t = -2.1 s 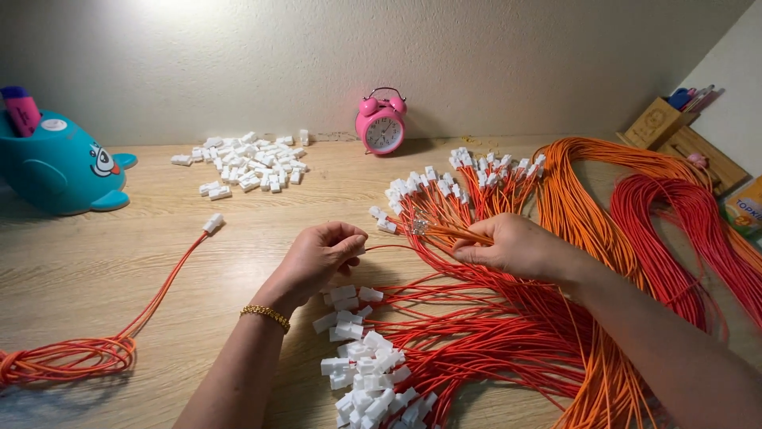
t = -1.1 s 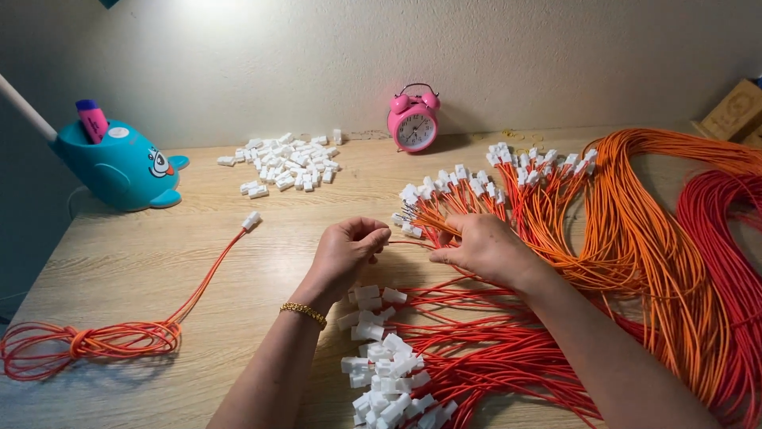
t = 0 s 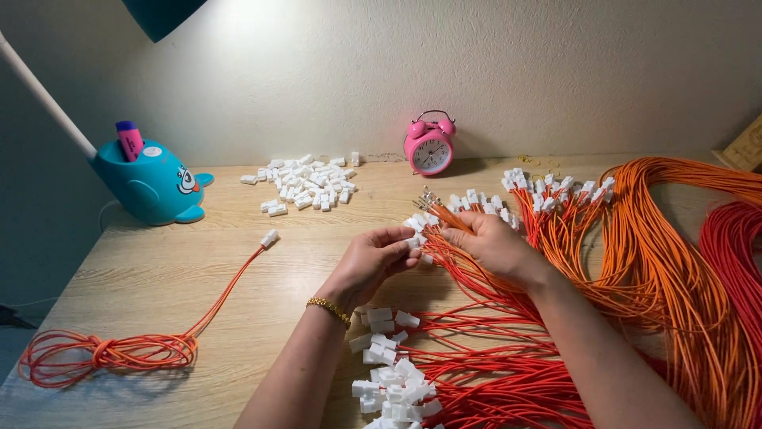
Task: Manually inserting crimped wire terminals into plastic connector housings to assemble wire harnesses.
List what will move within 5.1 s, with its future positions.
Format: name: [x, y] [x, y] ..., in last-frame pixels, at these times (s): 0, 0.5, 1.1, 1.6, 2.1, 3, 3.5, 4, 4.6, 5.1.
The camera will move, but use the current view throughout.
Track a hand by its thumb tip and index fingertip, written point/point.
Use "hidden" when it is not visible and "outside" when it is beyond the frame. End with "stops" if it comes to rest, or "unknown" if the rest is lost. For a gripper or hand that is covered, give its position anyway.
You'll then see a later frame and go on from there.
bundle of orange wires with metal terminals: [452, 219] [449, 228] [455, 230] [457, 228] [456, 230] [448, 234] [465, 221] [445, 236] [452, 229] [455, 225]
red wire with white connector: [416, 241] [412, 244] [417, 245] [416, 245] [422, 245] [432, 251] [419, 243] hidden hidden hidden
left hand: [410, 245]/[414, 232] [406, 244]/[409, 231] [410, 243]/[412, 234] [412, 244]/[414, 235] [417, 247]/[419, 235] [429, 250]/[430, 238] [409, 245]/[409, 234] [411, 223]/[414, 223] [413, 228]/[416, 231] [412, 230]/[416, 229]
right hand: [437, 228]/[436, 235] [437, 235]/[438, 246] [444, 241]/[448, 249] [447, 240]/[453, 250] [448, 241]/[454, 251] [447, 247]/[450, 254] [450, 226]/[451, 238] [433, 240]/[437, 254] [439, 240]/[443, 244] [441, 228]/[445, 239]

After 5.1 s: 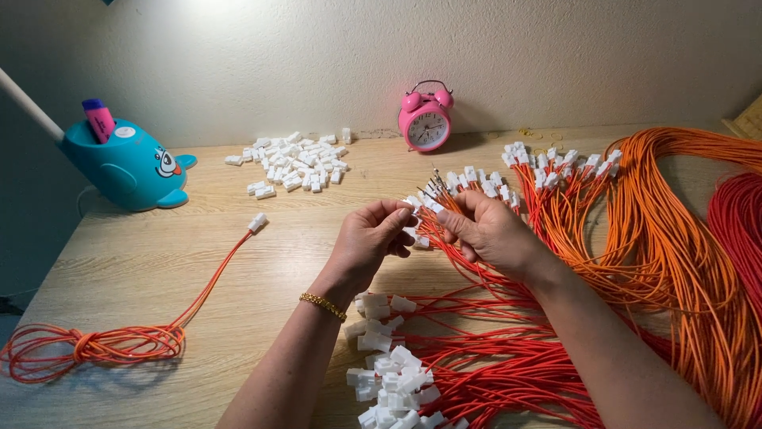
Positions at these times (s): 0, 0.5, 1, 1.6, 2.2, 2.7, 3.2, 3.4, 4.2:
red wire with white connector: hidden hidden [359, 283] [396, 218] [391, 223] [393, 221] [399, 219] [400, 218] [412, 222]
left hand: [407, 211]/[411, 209] [390, 277]/[392, 258] [358, 285]/[362, 280] [396, 219]/[402, 206] [380, 204]/[394, 210] [389, 217]/[390, 202] [392, 218]/[393, 200] [392, 217]/[393, 200] [407, 222]/[405, 206]
right hand: [437, 209]/[441, 220] [446, 207]/[450, 218] [438, 212]/[441, 222] [437, 221]/[438, 223] [438, 223]/[440, 226] [443, 225]/[442, 229] [444, 226]/[447, 231] [446, 224]/[450, 233] [440, 228]/[444, 235]

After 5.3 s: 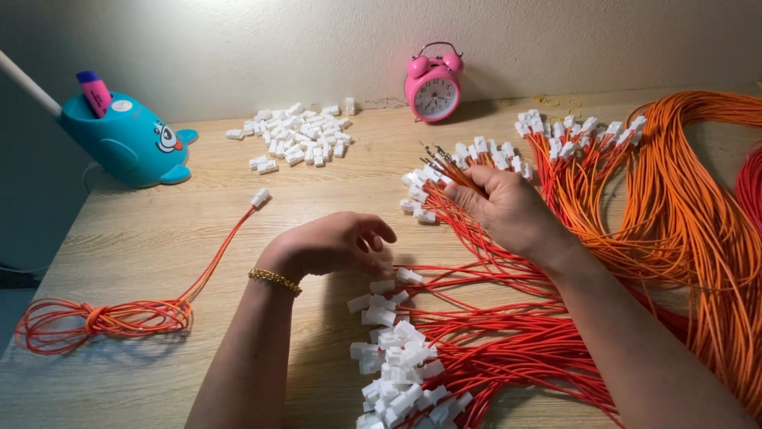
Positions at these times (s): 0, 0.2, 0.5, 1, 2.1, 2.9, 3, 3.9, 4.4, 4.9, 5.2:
bundle of orange wires with metal terminals: [462, 179] [457, 180] [451, 189] [442, 194] [461, 191] [461, 192] [461, 194] [458, 194] [458, 193] [465, 176] [454, 189]
red wire with white connector: [386, 268] [385, 264] [384, 251] [412, 204] [410, 201] [407, 203] [405, 202] [410, 200] [419, 203] [413, 193] hidden
left hand: [389, 275]/[391, 243] [385, 278]/[382, 258] [384, 256]/[384, 249] [413, 202]/[415, 193] [400, 199]/[410, 185] [400, 197]/[400, 176] [402, 201]/[401, 176] [407, 202]/[409, 175] [415, 203]/[419, 178] [409, 197]/[408, 175] [422, 182]/[418, 165]
right hand: [450, 185]/[450, 199] [449, 187]/[450, 201] [446, 199]/[449, 214] [441, 201]/[444, 221] [437, 204]/[446, 213] [440, 204]/[449, 213] [445, 205]/[453, 213] [449, 203]/[454, 213] [440, 203]/[448, 215] [451, 185]/[452, 200] [439, 196]/[442, 208]

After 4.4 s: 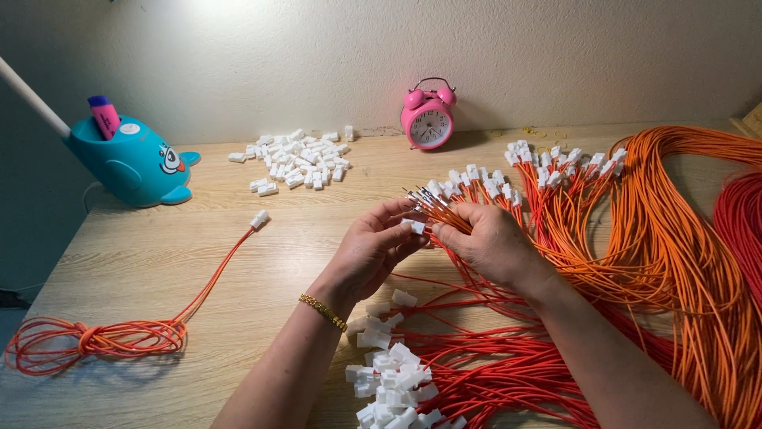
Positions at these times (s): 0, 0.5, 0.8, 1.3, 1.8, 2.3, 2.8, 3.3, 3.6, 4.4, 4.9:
bundle of orange wires with metal terminals: [451, 218] [458, 202] [447, 214] [453, 216] [458, 212] [453, 215] [457, 212] [457, 212] [457, 213] [459, 213] [454, 217]
red wire with white connector: hidden hidden hidden hidden [377, 273] [392, 228] [395, 225] [392, 223] [391, 224] [398, 227] [407, 230]
left hand: [411, 226]/[414, 203] [405, 221]/[404, 200] [417, 207]/[414, 191] [420, 211]/[417, 210] [374, 278]/[376, 265] [394, 231]/[400, 219] [390, 219]/[396, 210] [389, 226]/[396, 204] [390, 226]/[398, 204] [392, 211]/[403, 223] [404, 212]/[410, 226]
right hand: [435, 227]/[442, 238] [445, 210]/[446, 224] [433, 220]/[436, 232] [430, 222]/[432, 230] [435, 219]/[438, 222] [431, 224]/[432, 230] [434, 227]/[440, 235] [436, 227]/[445, 236] [442, 230]/[447, 241] stops

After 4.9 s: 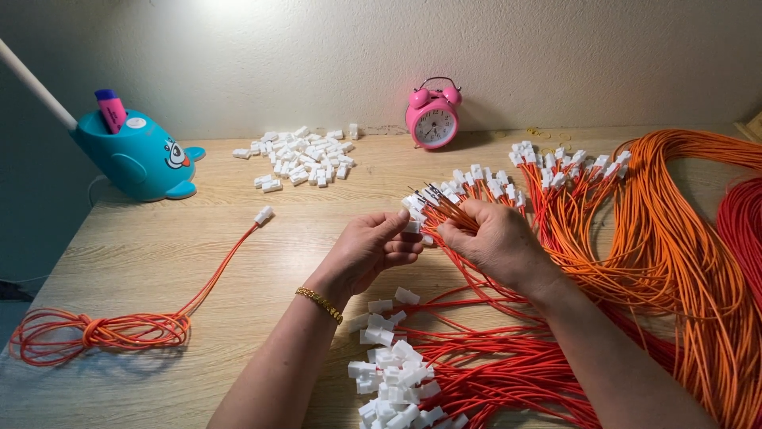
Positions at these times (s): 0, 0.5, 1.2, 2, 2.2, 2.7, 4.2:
bundle of orange wires with metal terminals: [458, 216] [454, 218] [471, 197] [430, 279] [431, 285] [434, 282] [450, 229]
red wire with white connector: hidden hidden [406, 297] [399, 312] [403, 312] [411, 310] [400, 252]
left hand: [409, 210]/[414, 224] [416, 213]/[419, 227] [412, 274]/[418, 257] [415, 317]/[406, 306] [417, 319]/[406, 306] [420, 321]/[409, 306] [384, 248]/[388, 234]
right hand: [445, 227]/[454, 244] [442, 230]/[450, 244] [454, 198]/[458, 219] [442, 306]/[438, 301] [444, 306]/[448, 309] [447, 302]/[452, 300] [442, 242]/[443, 250]

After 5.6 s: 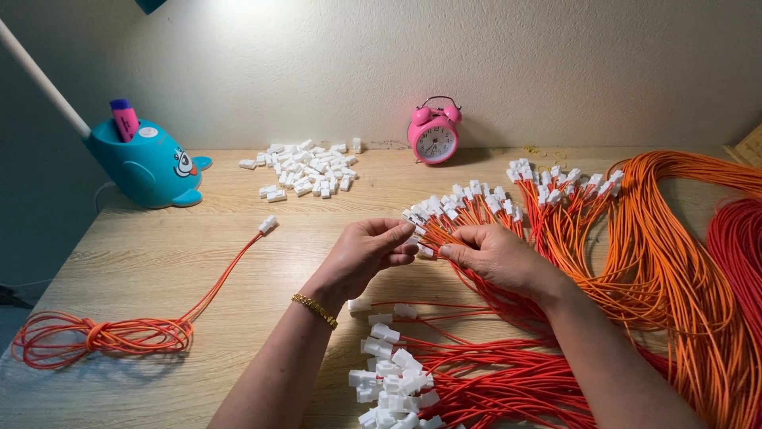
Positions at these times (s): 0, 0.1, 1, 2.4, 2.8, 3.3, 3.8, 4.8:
bundle of orange wires with metal terminals: [445, 238] [445, 237] [470, 216] [467, 222] [463, 227] [462, 227] [453, 226] [467, 222]
left hand: [415, 225]/[415, 229] [414, 227]/[414, 232] [401, 227]/[408, 217] [407, 227]/[414, 234] [413, 227]/[418, 235] [419, 230]/[422, 237] [405, 210]/[402, 202] [361, 319]/[360, 291]
right hand: [440, 249]/[441, 261] [445, 246]/[448, 261] [450, 231]/[453, 236] [454, 244]/[460, 250] [452, 246]/[458, 253] [447, 241]/[452, 251] [445, 235]/[445, 246] [452, 233]/[452, 237]

